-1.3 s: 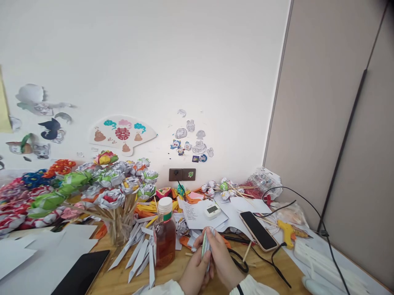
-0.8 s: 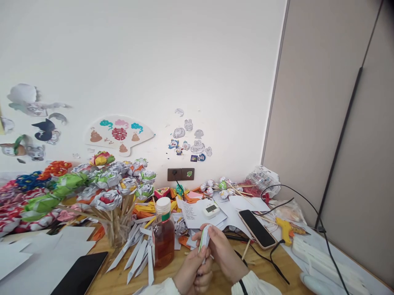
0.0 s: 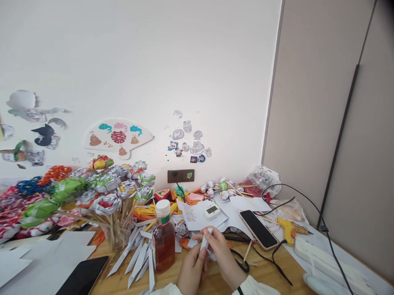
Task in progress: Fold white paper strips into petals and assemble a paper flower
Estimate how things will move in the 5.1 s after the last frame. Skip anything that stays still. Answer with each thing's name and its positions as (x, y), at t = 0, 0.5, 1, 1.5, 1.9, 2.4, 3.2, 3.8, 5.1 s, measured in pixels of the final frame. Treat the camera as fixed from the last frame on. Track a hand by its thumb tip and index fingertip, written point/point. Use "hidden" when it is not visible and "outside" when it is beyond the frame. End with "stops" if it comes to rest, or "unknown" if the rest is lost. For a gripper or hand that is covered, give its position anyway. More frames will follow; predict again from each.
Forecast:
bundle of folded white paper petals: (204, 244) (202, 252) (194, 245) (197, 247) (199, 247) (199, 247) (198, 247) (196, 245) (205, 245)
left hand: (208, 247)/(209, 258) (204, 243)/(206, 255) (197, 238)/(199, 247) (199, 240)/(203, 249) (201, 240)/(205, 250) (200, 240)/(205, 250) (199, 239)/(204, 248) (198, 238)/(203, 245) (206, 243)/(207, 253)
right hand: (205, 229)/(202, 234) (207, 228)/(202, 232) (226, 228)/(225, 233) unknown

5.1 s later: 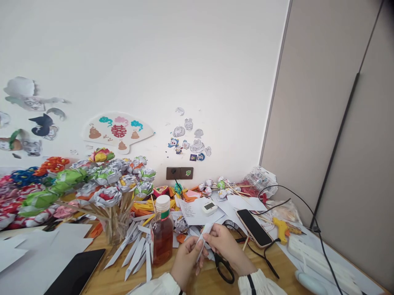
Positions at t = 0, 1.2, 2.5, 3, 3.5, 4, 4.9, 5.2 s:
bundle of folded white paper petals: (203, 241) (211, 243) (199, 234) (210, 244) (209, 242) (211, 242) (202, 250) (202, 247)
left hand: (205, 239)/(204, 248) (208, 246)/(205, 259) (199, 233)/(199, 247) (206, 245)/(204, 255) (206, 245)/(203, 257) (208, 245)/(204, 258) (208, 246)/(203, 263) (205, 244)/(200, 256)
right hand: (202, 234)/(203, 237) (215, 247)/(218, 247) (200, 239)/(204, 236) (213, 252)/(214, 252) (212, 241)/(212, 241) (207, 245)/(207, 245) (203, 241)/(201, 247) (203, 250)/(197, 247)

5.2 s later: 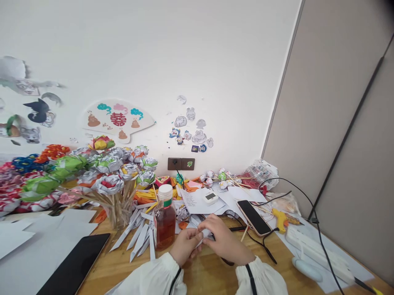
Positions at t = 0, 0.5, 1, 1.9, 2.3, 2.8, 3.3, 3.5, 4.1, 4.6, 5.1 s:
bundle of folded white paper petals: (204, 234) (199, 239) (194, 244) (204, 235) (204, 236) (196, 243) (202, 233) (202, 234) (201, 235) (198, 241) (202, 234)
left hand: (207, 231)/(201, 242) (204, 232)/(201, 244) (202, 236)/(199, 242) (203, 229)/(200, 238) (203, 229)/(198, 240) (202, 231)/(198, 244) (202, 230)/(202, 235) (201, 229)/(200, 237) (201, 226)/(194, 237) (202, 230)/(194, 240) (202, 228)/(197, 237)
right hand: (205, 236)/(199, 233) (201, 241)/(199, 234) (199, 245)/(197, 245) (204, 237)/(202, 234) (202, 241)/(200, 235) (201, 244)/(200, 244) (204, 233)/(204, 235) (204, 237)/(201, 234) (202, 239)/(200, 232) (200, 242)/(198, 242) (203, 235)/(200, 234)

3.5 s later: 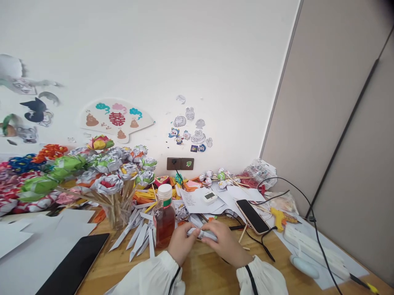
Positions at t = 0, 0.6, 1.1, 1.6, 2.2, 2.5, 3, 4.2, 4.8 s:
bundle of folded white paper petals: (202, 234) (200, 234) (197, 241) (201, 233) (200, 235) (201, 237) (202, 233) (201, 242) (195, 229)
left hand: (201, 228)/(199, 236) (201, 226)/(194, 237) (201, 229)/(193, 240) (201, 227)/(196, 236) (202, 231)/(200, 237) (203, 233)/(201, 239) (201, 228)/(198, 236) (204, 227)/(207, 244) (197, 222)/(197, 227)
right hand: (203, 237)/(201, 233) (202, 238)/(199, 231) (200, 241)/(198, 241) (203, 234)/(200, 233) (203, 232)/(202, 234) (204, 235)/(205, 238) (203, 234)/(200, 231) (205, 235)/(203, 232) (202, 238)/(202, 217)

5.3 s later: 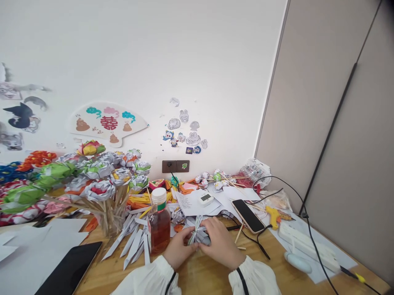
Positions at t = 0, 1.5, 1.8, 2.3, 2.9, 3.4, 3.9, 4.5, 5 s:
bundle of folded white paper petals: (198, 232) (196, 236) (195, 236) (195, 237) (196, 238) (197, 239) (198, 241) (200, 239) (201, 237)
left hand: (199, 244)/(198, 229) (188, 239)/(192, 234) (188, 239)/(192, 240) (189, 240)/(193, 242) (191, 239)/(194, 243) (194, 239)/(194, 244) (194, 242)/(194, 246) (196, 243)/(194, 244) (194, 239)/(191, 244)
right hand: (202, 243)/(201, 230) (205, 246)/(199, 234) (198, 254)/(196, 233) (199, 252)/(197, 237) (200, 240)/(198, 238) (201, 241)/(199, 240) (203, 241)/(202, 244) (205, 240)/(205, 242) (206, 234)/(208, 237)

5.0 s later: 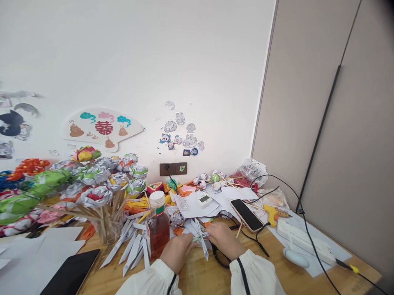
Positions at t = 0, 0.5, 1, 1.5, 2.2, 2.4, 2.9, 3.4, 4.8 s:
left hand: (194, 241)/(191, 247) (195, 233)/(195, 241) (197, 234)/(198, 239) (200, 235)/(199, 236) (196, 231)/(193, 241) (197, 231)/(197, 241) (200, 235)/(201, 243) (200, 236)/(203, 240) (194, 229)/(201, 237)
right hand: (205, 235)/(207, 238) (205, 229)/(209, 233) (206, 224)/(208, 241) (201, 234)/(201, 240) (204, 226)/(204, 233) (206, 223)/(205, 231) (207, 220)/(203, 226) (205, 221)/(200, 225) (204, 231)/(197, 230)

